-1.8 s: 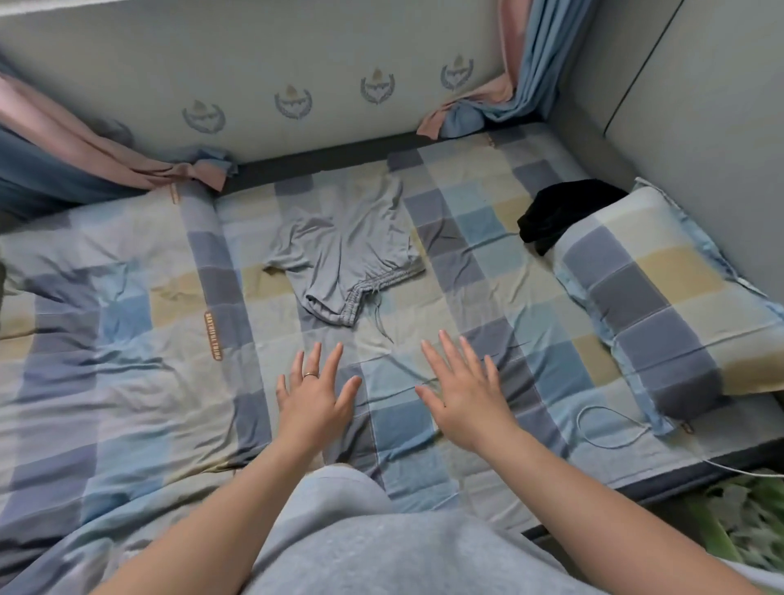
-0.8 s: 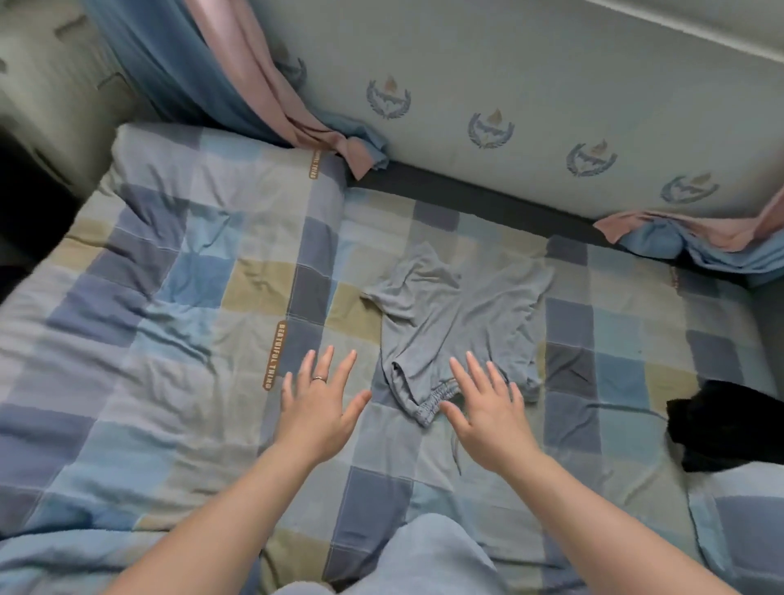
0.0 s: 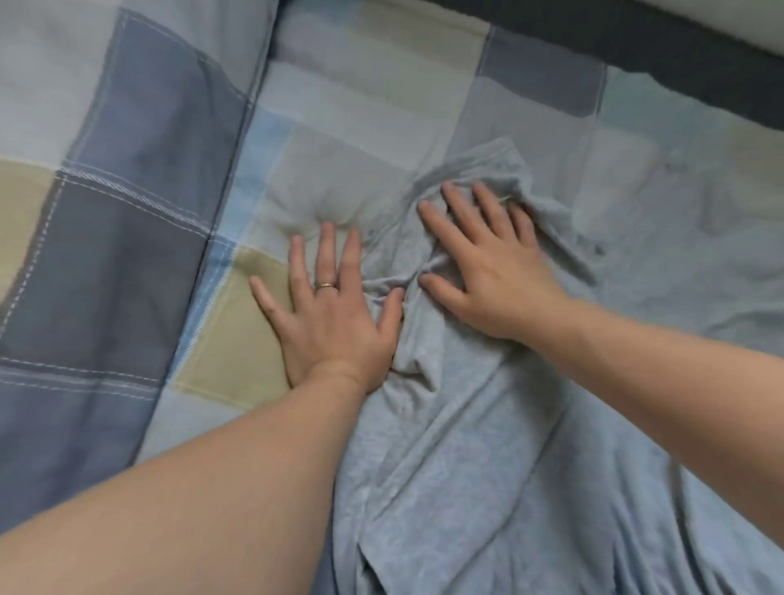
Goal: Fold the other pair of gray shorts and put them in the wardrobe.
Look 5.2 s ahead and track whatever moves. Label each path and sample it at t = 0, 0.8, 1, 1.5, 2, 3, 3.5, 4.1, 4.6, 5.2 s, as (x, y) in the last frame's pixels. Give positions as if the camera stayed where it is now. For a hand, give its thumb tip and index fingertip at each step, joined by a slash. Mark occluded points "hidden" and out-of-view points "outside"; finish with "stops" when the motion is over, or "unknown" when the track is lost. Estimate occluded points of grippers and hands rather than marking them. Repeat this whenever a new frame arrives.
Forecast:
gray shorts: (551, 411) (580, 421) (613, 443) outside hidden hidden hidden hidden hidden hidden
left hand: (393, 286)/(346, 235) (361, 309)/(355, 275) (347, 447)/(353, 380) unknown
right hand: (422, 276)/(424, 203) (474, 350)/(476, 347) (495, 524)/(506, 533) unknown

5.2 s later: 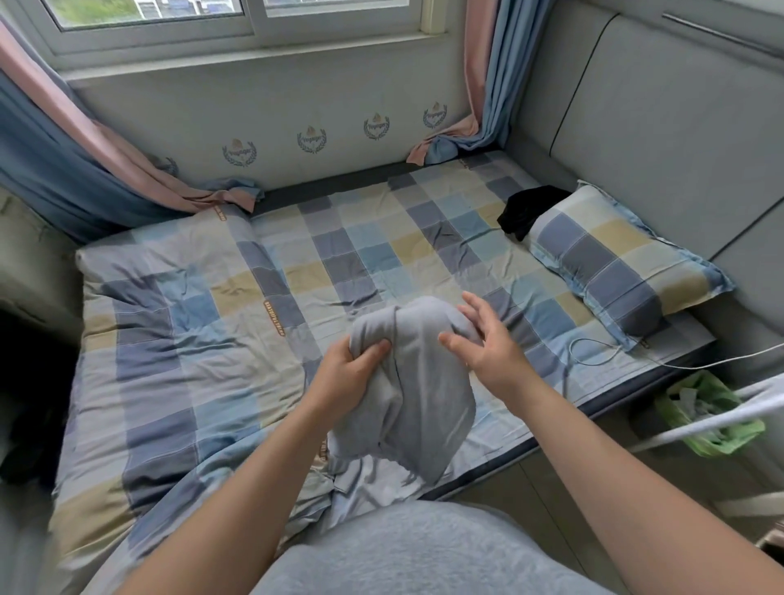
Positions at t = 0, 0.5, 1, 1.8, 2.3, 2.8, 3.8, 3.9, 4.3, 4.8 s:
gray shorts: (407, 380) (365, 399) (391, 366) (377, 408) (369, 387) (399, 402) (369, 384) (369, 380) (373, 362) (381, 395)
left hand: (388, 342)/(390, 343) (344, 338)/(354, 351) (337, 316)/(375, 340) (364, 340)/(379, 353) (334, 325)/(338, 345) (254, 377)/(279, 368) (262, 389)/(269, 361) (259, 367)/(265, 362) (249, 324)/(265, 336) (332, 319)/(350, 318)
right hand: (438, 332)/(456, 294) (380, 434)/(387, 341) (432, 353)/(426, 340) (392, 389)/(388, 369) (427, 365)/(420, 355) (517, 356)/(505, 353) (483, 312)/(482, 312) (484, 306)/(487, 311) (483, 289)/(493, 305) (404, 314)/(398, 316)

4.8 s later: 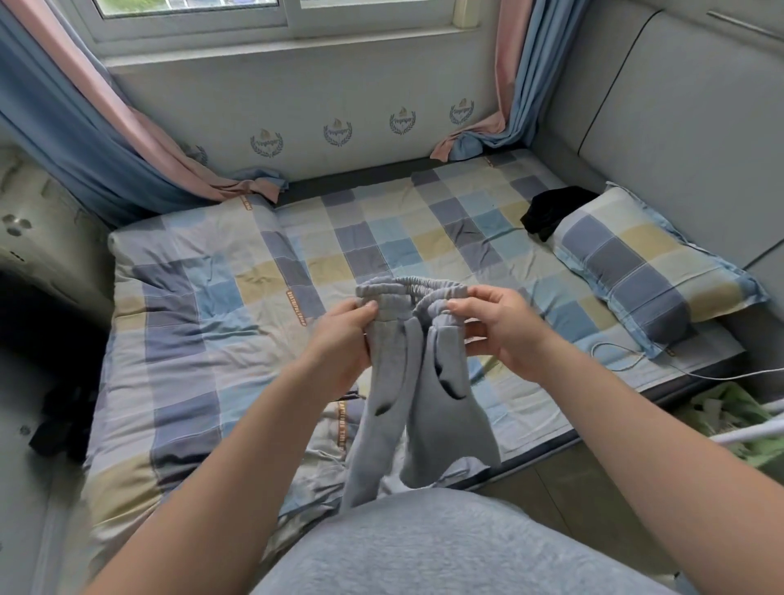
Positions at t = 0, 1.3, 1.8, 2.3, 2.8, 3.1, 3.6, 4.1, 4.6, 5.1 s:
gray shorts: (419, 386) (484, 357) (482, 286) (454, 390) (466, 442) (462, 427) (457, 422) (457, 428) (483, 460) (522, 458)
left hand: (373, 309)/(389, 309) (443, 319)/(440, 299) (446, 300)/(455, 276) (446, 462)/(451, 454) (467, 543)/(468, 535) (443, 460)/(447, 460) (428, 406)/(406, 402) (442, 422)/(427, 442) (447, 445)/(438, 457) (479, 415)/(461, 423)
right hand: (446, 308)/(439, 309) (497, 316)/(492, 306) (500, 285)/(501, 269) (506, 455)/(505, 446) (521, 533)/(517, 522) (491, 453)/(490, 450) (471, 388)/(478, 383) (473, 419)/(480, 419) (502, 438)/(503, 435) (566, 439)/(568, 435)

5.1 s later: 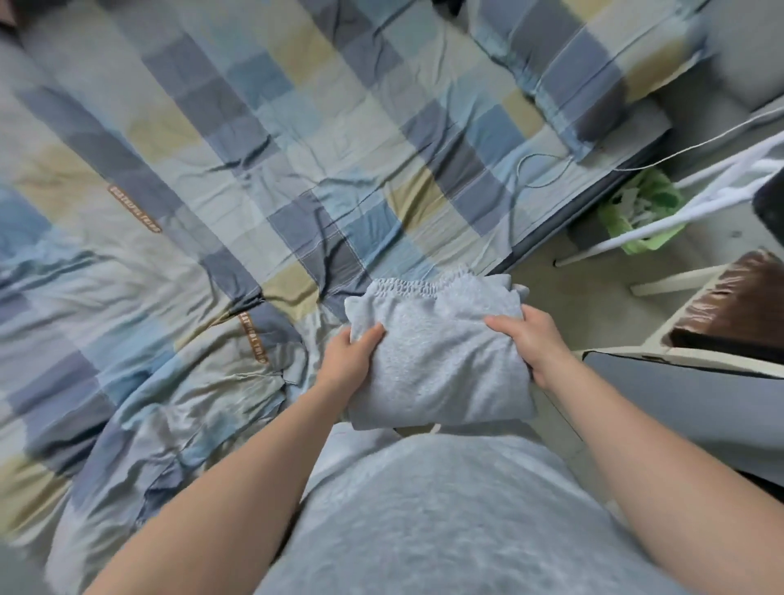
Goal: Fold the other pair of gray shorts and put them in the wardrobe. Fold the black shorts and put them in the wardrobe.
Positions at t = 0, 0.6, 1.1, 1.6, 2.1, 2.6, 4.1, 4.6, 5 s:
gray shorts: (439, 353) outside outside outside outside outside outside stops
left hand: (383, 322)/(369, 326) outside outside outside outside outside outside outside outside
right hand: (484, 322)/(487, 314) outside outside outside outside outside outside outside outside

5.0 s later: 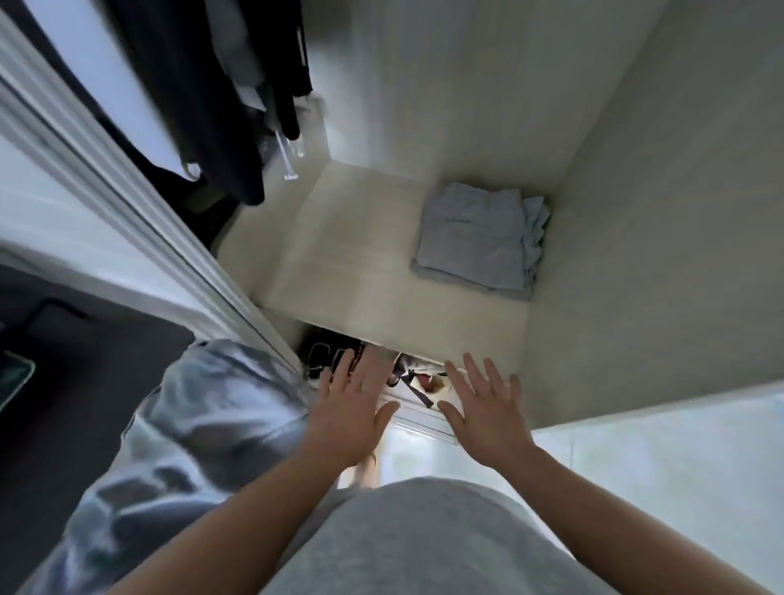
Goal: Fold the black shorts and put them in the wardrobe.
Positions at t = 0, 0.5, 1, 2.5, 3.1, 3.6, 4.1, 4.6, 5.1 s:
left hand: (392, 399)/(383, 357) outside/(300, 558) outside unknown
right hand: (442, 399)/(450, 361) (388, 570)/(371, 505) outside unknown

